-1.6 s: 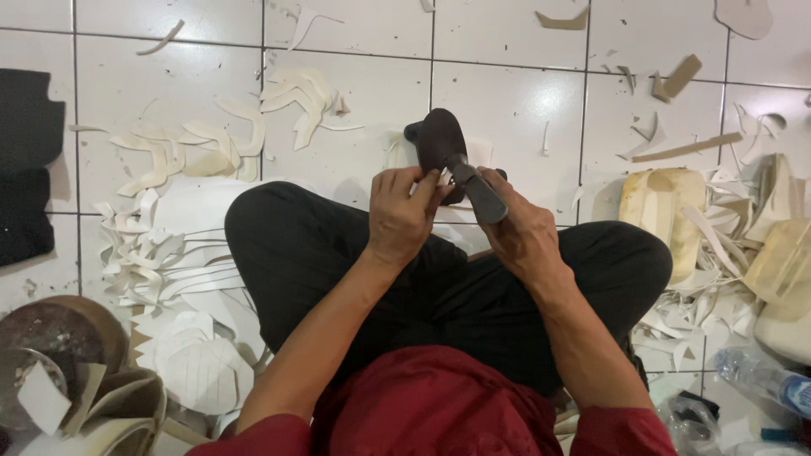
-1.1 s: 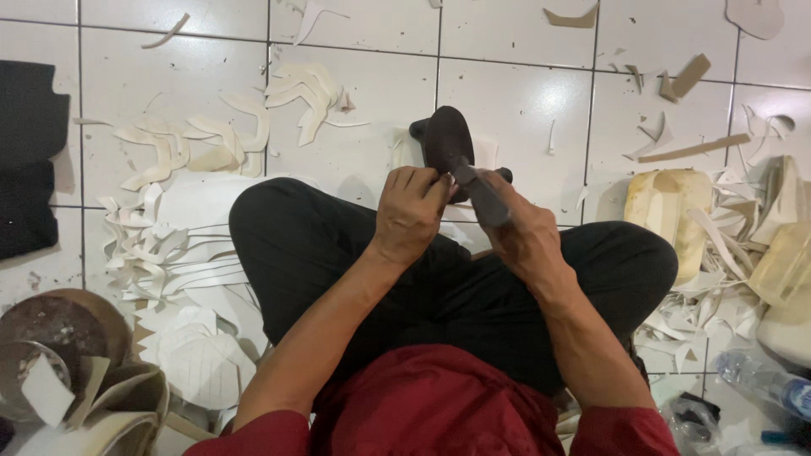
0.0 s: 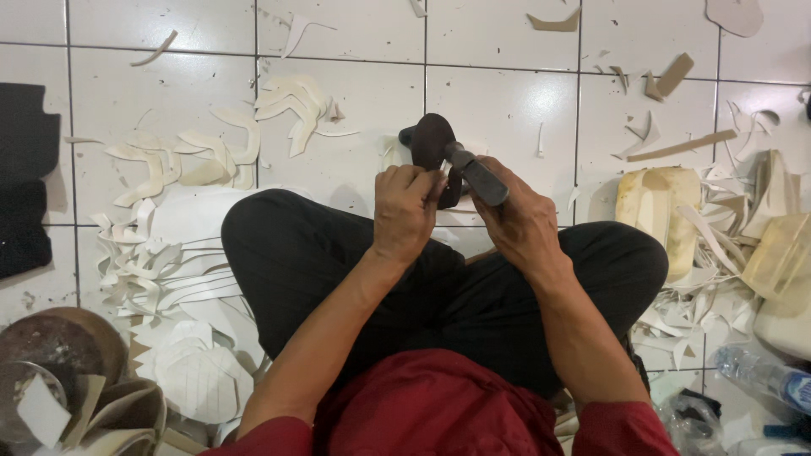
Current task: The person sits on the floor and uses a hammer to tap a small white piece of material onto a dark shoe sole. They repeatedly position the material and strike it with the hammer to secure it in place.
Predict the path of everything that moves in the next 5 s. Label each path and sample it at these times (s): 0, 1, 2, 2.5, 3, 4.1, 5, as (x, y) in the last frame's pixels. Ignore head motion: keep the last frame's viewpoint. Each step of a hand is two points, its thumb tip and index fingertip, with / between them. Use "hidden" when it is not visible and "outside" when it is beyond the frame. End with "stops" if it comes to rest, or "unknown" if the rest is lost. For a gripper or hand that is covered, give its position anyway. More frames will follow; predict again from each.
cobbler's hammer: (475, 175) (475, 191) (465, 185) (473, 172) (466, 181) (457, 194) (459, 200)
curved white strip: (445, 170) (444, 177) (451, 160) (441, 171) (441, 174) (448, 153) (448, 158)
left hand: (446, 181)/(442, 180) (443, 179)/(436, 184) (438, 184)/(432, 186) (439, 181)/(435, 178) (441, 181)/(430, 170) (433, 187)/(426, 186) (435, 191)/(419, 197)
right hand: (473, 189)/(476, 158) (464, 202)/(471, 169) (466, 206)/(470, 176) (470, 192)/(474, 157) (465, 201)/(469, 167) (459, 211)/(459, 182) (470, 214)/(462, 184)

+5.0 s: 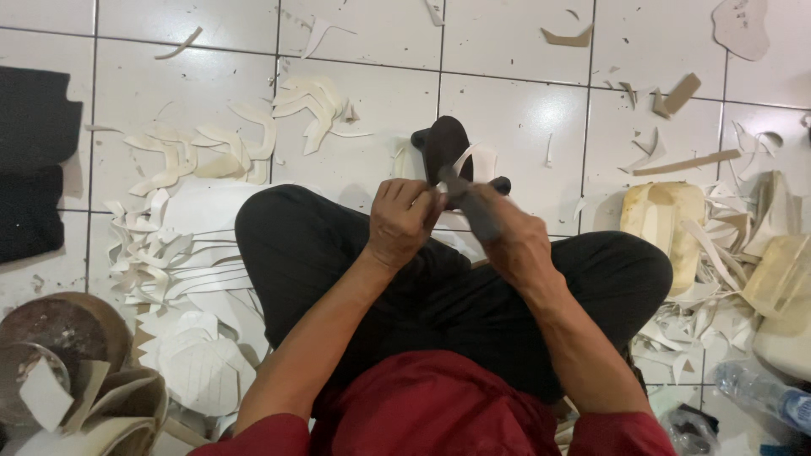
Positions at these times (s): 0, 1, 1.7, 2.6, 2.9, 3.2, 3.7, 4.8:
cobbler's hammer: (470, 203) (575, 152) (566, 154) (544, 154) (532, 155) (502, 150) (487, 159) (527, 154)
curved white strip: (461, 161) (461, 186) (157, 170) (200, 206) stops
dark sole-shaped shoe anvil: (447, 153) (447, 153) (447, 153) (447, 153) (447, 153) (447, 153) (451, 172) (453, 175)
left hand: (447, 193)/(431, 198) (453, 193)/(452, 191) (157, 180)/(147, 171) (291, 164)/(280, 150) (352, 141)/(340, 128) (419, 224)/(419, 168) (442, 220)/(451, 201) (322, 142)/(315, 127)
right hand: (480, 217)/(474, 187) (545, 177)/(547, 166) (539, 176)/(542, 167) (519, 182)/(521, 173) (508, 180)/(509, 179) (481, 170)/(488, 174) (468, 184)/(473, 181) (514, 164)/(503, 178)

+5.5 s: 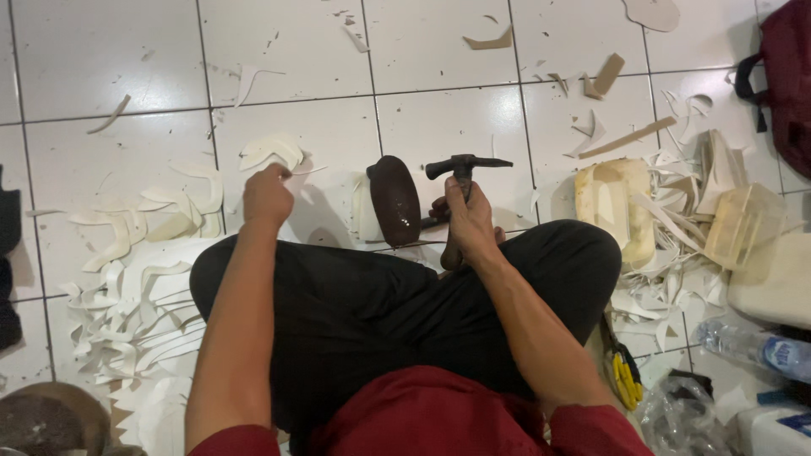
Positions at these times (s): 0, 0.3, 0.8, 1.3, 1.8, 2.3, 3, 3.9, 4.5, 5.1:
cobbler's hammer: (463, 166) (463, 163) (463, 165) (461, 166) (473, 161) (442, 216) (449, 210) (438, 210) (435, 209) (424, 213)
curved white strip: (284, 167) (278, 176) (296, 183) (298, 204) (291, 227) (411, 321) (419, 298) (408, 201) (411, 200) (407, 210)
left hand: (278, 192)/(287, 178) (263, 185)/(268, 171) (281, 177)/(285, 165) (280, 178)/(276, 171) (268, 193)/(265, 187) (410, 288)/(411, 275) (417, 270)/(422, 260) (398, 207)/(399, 208) stops
right hand: (451, 180)/(446, 195) (452, 177)/(448, 193) (453, 180)/(449, 195) (447, 180)/(443, 195) (452, 178)/(456, 187) (408, 267)/(423, 255) (413, 251)/(426, 244) (432, 234)/(442, 220) (435, 229)/(440, 199) (433, 234)/(429, 201)

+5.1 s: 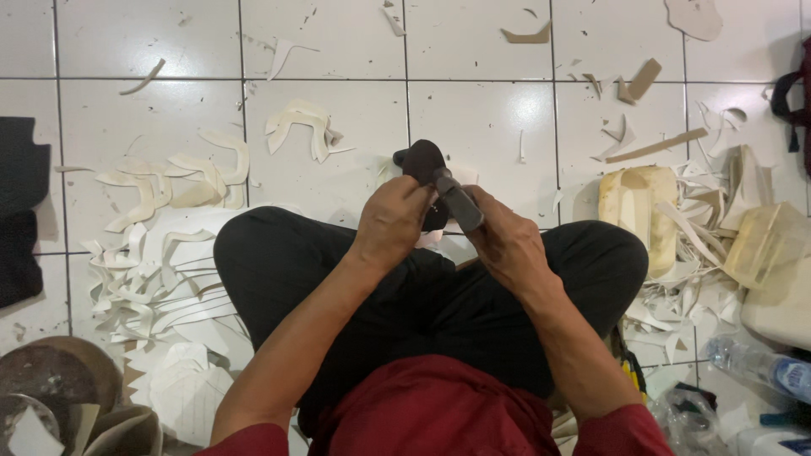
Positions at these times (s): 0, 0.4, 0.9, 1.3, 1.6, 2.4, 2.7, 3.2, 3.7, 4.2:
left hand: (431, 193)/(430, 191) (431, 196)/(425, 199) (434, 195)/(432, 195) (427, 199)/(423, 202) (425, 196)/(418, 205) (434, 190)/(429, 194) (435, 198)/(427, 196) (432, 197)/(427, 197) (431, 199)/(423, 203) (426, 202)/(421, 201)
right hand: (464, 222)/(464, 188) (457, 223)/(459, 192) (464, 219)/(464, 188) (462, 223)/(464, 191) (456, 226)/(459, 195) (459, 216)/(469, 182) (459, 209)/(466, 178) (458, 222)/(463, 194) (457, 222)/(463, 193) (460, 228)/(458, 207)

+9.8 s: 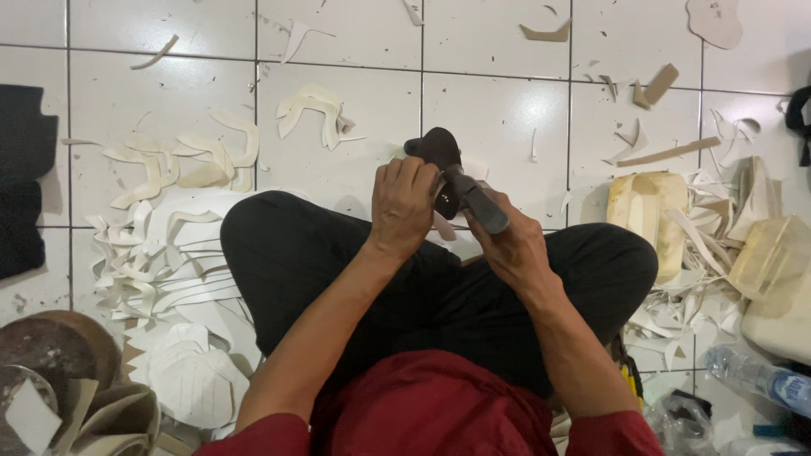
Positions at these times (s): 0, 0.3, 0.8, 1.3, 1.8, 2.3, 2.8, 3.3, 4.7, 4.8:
curved white strip: (441, 218) (440, 182) stops
left hand: (440, 171)/(431, 176) (439, 182)/(434, 178) (439, 184)/(436, 179) (443, 181)/(439, 180) (443, 179)/(437, 181) (440, 186)/(436, 183) (441, 183)/(435, 182) (439, 186)/(432, 184) stops

